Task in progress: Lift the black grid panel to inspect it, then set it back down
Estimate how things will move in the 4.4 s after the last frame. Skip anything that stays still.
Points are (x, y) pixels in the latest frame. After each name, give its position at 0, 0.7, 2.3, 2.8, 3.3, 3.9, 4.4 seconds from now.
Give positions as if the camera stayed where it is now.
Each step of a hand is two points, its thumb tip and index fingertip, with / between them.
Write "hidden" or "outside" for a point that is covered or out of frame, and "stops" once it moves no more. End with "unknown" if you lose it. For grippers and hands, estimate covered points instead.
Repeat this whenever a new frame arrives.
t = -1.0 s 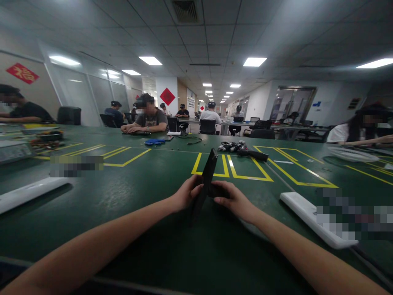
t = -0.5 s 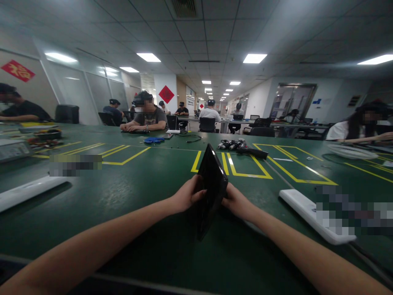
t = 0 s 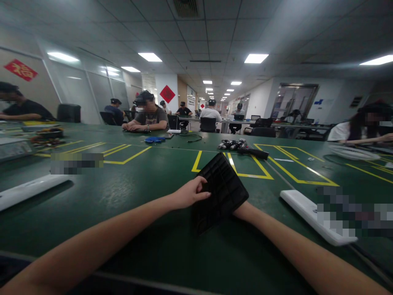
black grid panel: (219, 193) (220, 193) (220, 193) (206, 168) (147, 167) stops
small black plastic bracket: hidden hidden hidden (226, 176) (258, 177) (264, 179) (263, 178)
left hand: (208, 192)/(207, 184) (202, 185)/(203, 185) (204, 182)/(201, 181) (194, 172)/(190, 169) (151, 166)/(142, 168) (190, 179)/(191, 179) (219, 222)/(224, 201)
right hand: (216, 195)/(207, 187) (216, 195)/(207, 184) (215, 193)/(208, 181) (226, 184)/(222, 173) (256, 179)/(259, 177) (216, 195)/(215, 186) (251, 173)/(253, 166)

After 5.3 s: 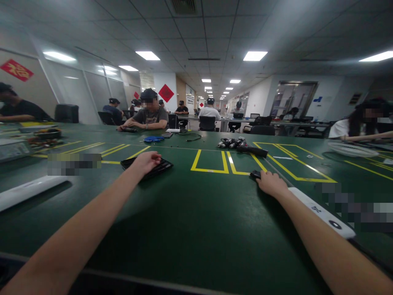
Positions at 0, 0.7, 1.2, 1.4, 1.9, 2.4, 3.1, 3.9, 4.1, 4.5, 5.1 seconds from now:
black grid panel: (147, 166) (163, 161) (217, 182) (220, 185) stops
small black plastic bracket: (259, 175) (243, 172) hidden hidden hidden hidden hidden hidden hidden hidden hidden
left hand: (159, 155)/(160, 156) (159, 164)/(153, 168) (210, 183)/(207, 179) (211, 189)/(208, 181) (196, 177)/(196, 179) (203, 179)/(200, 182) (207, 179)/(202, 185) (207, 181)/(204, 186) (207, 183)/(206, 184) (200, 179)/(200, 178) (209, 191)/(207, 182)
right hand: (257, 178)/(261, 177) (243, 176)/(242, 169) (222, 190)/(217, 179) (218, 189)/(210, 180) (219, 192)/(208, 179) (217, 192)/(208, 179) (217, 193)/(207, 183) (217, 193)/(208, 181) (217, 192)/(207, 177) (217, 194)/(205, 180) (216, 192)/(207, 175)

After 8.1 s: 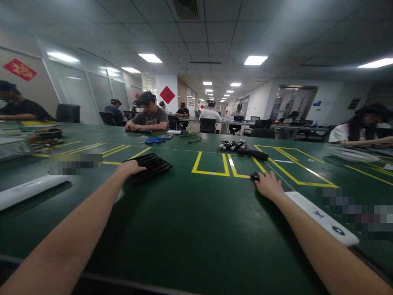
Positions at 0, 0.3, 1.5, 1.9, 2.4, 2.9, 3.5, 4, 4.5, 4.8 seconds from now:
black grid panel: (149, 167) (155, 167) (223, 187) (222, 188) (221, 189) (221, 189) (222, 189) (222, 189) (222, 182) (166, 157)
small black plastic bracket: (257, 177) (251, 175) hidden hidden hidden hidden hidden hidden hidden (255, 165)
left hand: (146, 166)/(138, 167) (156, 168)/(147, 169) (213, 189)/(209, 183) (194, 177)/(195, 177) (201, 187)/(205, 185) (205, 188)/(208, 188) (209, 185)/(207, 188) (202, 178)/(201, 178) (210, 183)/(204, 177) (169, 160)/(160, 163)
right hand: (257, 180)/(257, 176) (252, 179)/(251, 171) (220, 189)/(211, 180) (221, 190)/(213, 176) (218, 189)/(210, 178) (218, 191)/(211, 178) (220, 190)/(211, 180) (220, 189)/(211, 177) (222, 186)/(216, 178) (254, 169)/(251, 165)

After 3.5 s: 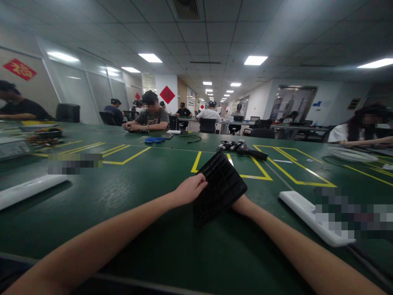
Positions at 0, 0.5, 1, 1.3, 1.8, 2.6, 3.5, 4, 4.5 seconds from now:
black grid panel: (219, 188) (219, 188) (219, 182) (165, 157) (153, 163) (153, 163) (153, 163) (153, 163) hidden
small black plastic bracket: hidden hidden hidden (252, 165) (254, 168) (259, 173) stops
left hand: (207, 184)/(205, 187) (200, 177)/(199, 177) (208, 183)/(203, 177) (168, 160)/(160, 163) (167, 163)/(171, 158) (218, 214)/(226, 207) (180, 161)/(180, 162) (155, 149)/(157, 151) unknown
right hand: (217, 190)/(209, 179) (217, 188)/(209, 176) (220, 185)/(214, 178) (252, 169)/(249, 165) (242, 172)/(243, 163) (237, 176)/(236, 170) (253, 178)/(255, 173) (254, 178)/(256, 172) (258, 177)/(260, 173)

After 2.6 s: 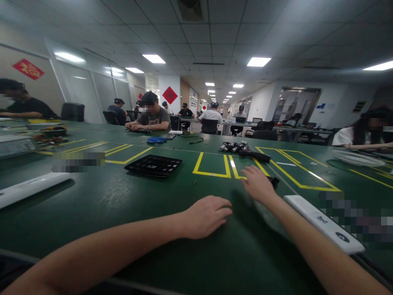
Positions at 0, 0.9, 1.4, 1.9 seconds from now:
left hand: (224, 220)/(231, 212) (183, 162)/(183, 164) (158, 150)/(160, 152) unknown
right hand: (242, 180)/(240, 174) (258, 182)/(260, 176) (259, 181)/(261, 175) (263, 181)/(265, 177)

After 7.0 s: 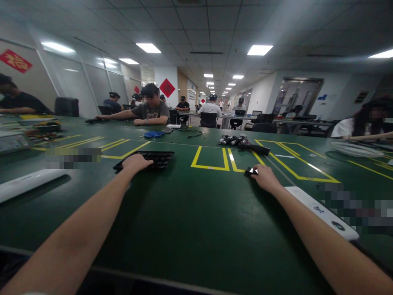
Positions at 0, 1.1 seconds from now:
right hand: (253, 174)/(252, 171) (245, 171)/(249, 162)

